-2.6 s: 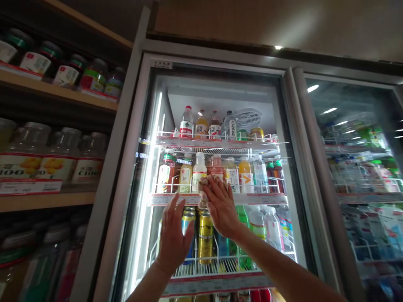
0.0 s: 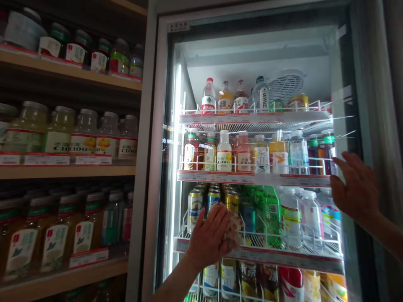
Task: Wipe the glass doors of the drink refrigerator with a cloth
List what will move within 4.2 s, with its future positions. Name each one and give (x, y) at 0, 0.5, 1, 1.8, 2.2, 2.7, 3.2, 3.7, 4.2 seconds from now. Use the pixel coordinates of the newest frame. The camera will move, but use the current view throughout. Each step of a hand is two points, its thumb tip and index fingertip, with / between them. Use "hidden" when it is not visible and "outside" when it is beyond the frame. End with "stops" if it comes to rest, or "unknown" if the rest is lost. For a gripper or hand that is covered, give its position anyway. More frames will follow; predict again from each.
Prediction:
beige patterned cloth: (228, 228) (205, 224) (179, 201) (211, 197) (235, 201) (231, 160) (245, 161) (268, 211) (267, 225)
left hand: (223, 232)/(226, 209) (204, 233)/(204, 211) (190, 214)/(184, 194) (213, 206)/(210, 185) (236, 207)/(238, 187) (239, 177)/(235, 156) (247, 176)/(243, 155) (265, 218)/(270, 196) (265, 227)/(271, 206)

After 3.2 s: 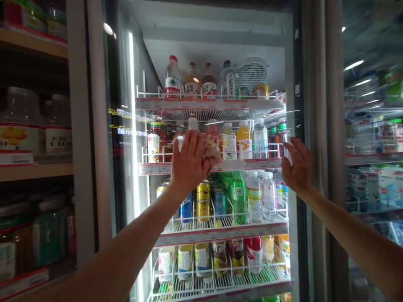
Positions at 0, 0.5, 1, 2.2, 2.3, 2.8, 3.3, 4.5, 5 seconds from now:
beige patterned cloth: (210, 151) (231, 197) (231, 210) (184, 201) (196, 217) (153, 135) (171, 129) (201, 143) (295, 130)
left hand: (212, 166)/(208, 144) (229, 203)/(233, 183) (229, 212)/(234, 192) (180, 206)/(182, 185) (191, 228)/(199, 207) (162, 146)/(151, 127) (180, 137)/(167, 119) (173, 146)/(166, 121) (168, 164)/(157, 142)
right hand: (284, 159)/(283, 145) (285, 159)/(282, 145) (284, 159)/(283, 146) (284, 160)/(284, 146) (284, 160)/(285, 145) (283, 160)/(283, 145) (283, 160)/(283, 145) (196, 158)/(195, 133) (279, 132)/(290, 118)

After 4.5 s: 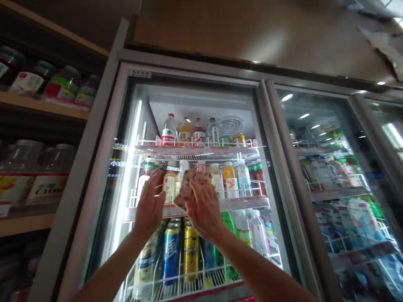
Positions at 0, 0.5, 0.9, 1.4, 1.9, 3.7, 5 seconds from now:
beige patterned cloth: (191, 188) (268, 173) (249, 201) (276, 221) (264, 240) (222, 262) outside
left hand: (165, 191)/(162, 170) (158, 209)/(151, 188) (158, 208)/(152, 188) (167, 264)/(165, 241) (164, 261)/(164, 240) (159, 282)/(166, 246) (154, 282)/(161, 255)
right hand: (186, 202)/(186, 179) (256, 173)/(263, 162) (243, 213)/(245, 194) (265, 231)/(274, 215) (255, 256)/(262, 236) (222, 293)/(218, 266) outside

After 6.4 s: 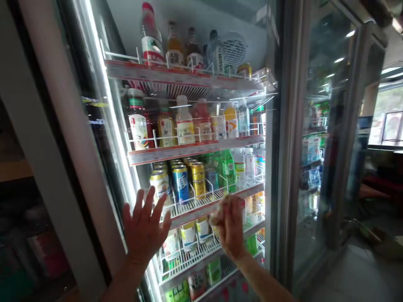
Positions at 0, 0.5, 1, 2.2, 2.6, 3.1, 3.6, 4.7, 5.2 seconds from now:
beige patterned cloth: (224, 213) (221, 213) (238, 193) (234, 184) (242, 176) (227, 187) (246, 174) (218, 169) (235, 162)
right hand: (223, 223)/(227, 206) (226, 220)/(224, 204) (241, 198)/(242, 183) (236, 192)/(239, 176) (242, 183)/(248, 168) (230, 195)/(230, 179) (243, 181)/(247, 166) (227, 171)/(229, 153) (237, 167)/(238, 150)

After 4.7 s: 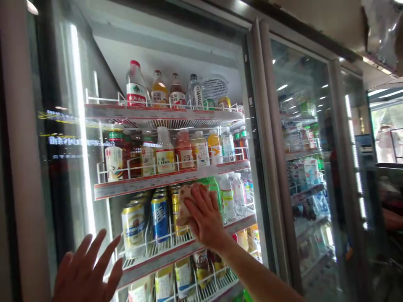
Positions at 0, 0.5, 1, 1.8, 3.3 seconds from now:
beige patterned cloth: (190, 204) (213, 194) (225, 181) (245, 159) (153, 166)
right hand: (203, 205)/(202, 186) (217, 199)/(215, 180) unknown

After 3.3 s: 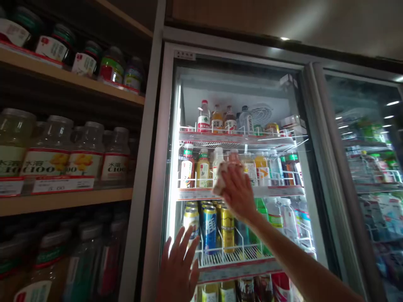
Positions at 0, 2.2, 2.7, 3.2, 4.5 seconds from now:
beige patterned cloth: (224, 178) (295, 200) (297, 208) hidden (214, 247)
right hand: (228, 189)/(227, 171) (279, 215)/(289, 199) (286, 223)/(287, 206) unknown

